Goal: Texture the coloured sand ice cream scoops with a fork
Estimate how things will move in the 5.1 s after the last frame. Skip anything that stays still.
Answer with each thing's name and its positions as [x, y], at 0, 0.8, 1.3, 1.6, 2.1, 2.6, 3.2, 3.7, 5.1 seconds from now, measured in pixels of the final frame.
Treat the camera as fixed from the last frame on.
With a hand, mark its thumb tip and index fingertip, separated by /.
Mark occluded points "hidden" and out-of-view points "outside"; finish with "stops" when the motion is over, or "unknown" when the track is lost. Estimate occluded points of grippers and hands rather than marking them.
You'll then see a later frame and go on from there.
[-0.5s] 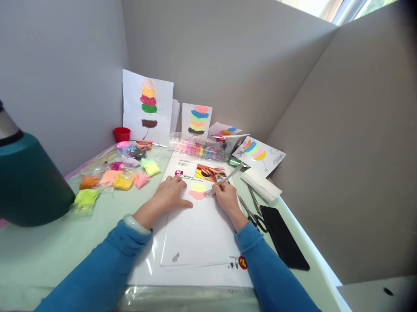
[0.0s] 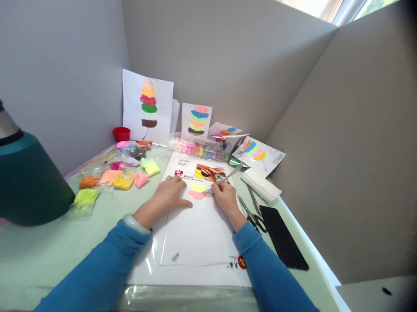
right hand: [215, 185]/[212, 188] [212, 184]/[209, 187] [211, 185]/[208, 187] [214, 185]/[211, 188] [209, 186]/[207, 189] [207, 184]/[205, 187] [211, 185]/[209, 188] [211, 184]/[209, 187] [207, 179]/[204, 184]

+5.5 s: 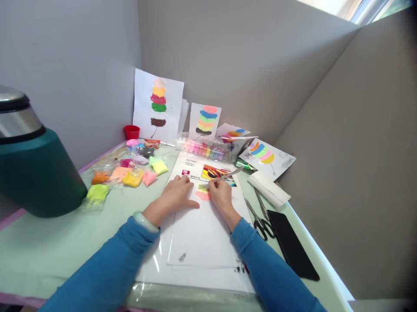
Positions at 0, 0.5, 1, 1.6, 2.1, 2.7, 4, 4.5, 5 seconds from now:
metal fork: [220, 179] [219, 177] [227, 178] [221, 187] [223, 183] stops
right hand: [213, 181]/[209, 186] [212, 180]/[209, 184] [213, 180]/[211, 180] [207, 190]/[204, 188] [208, 185]/[206, 187] stops

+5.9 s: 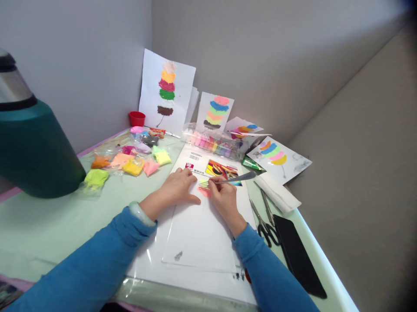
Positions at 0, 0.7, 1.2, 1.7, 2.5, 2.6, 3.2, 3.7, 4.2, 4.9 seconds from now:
left hand: [199, 202]/[195, 185] [202, 192]/[199, 183] [194, 185]/[190, 189] [191, 187]/[190, 188] unknown

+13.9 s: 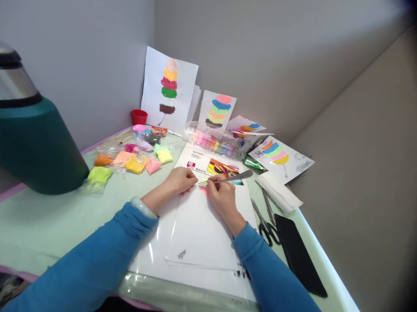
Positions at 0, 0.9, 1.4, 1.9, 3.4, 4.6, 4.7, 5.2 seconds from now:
metal fork: [225, 179] [227, 181] [236, 180] [237, 181] [226, 181] stops
right hand: [212, 181]/[207, 184] [212, 183]/[209, 188] [217, 179]/[215, 181] [217, 178]/[215, 179] [212, 182]/[207, 186] stops

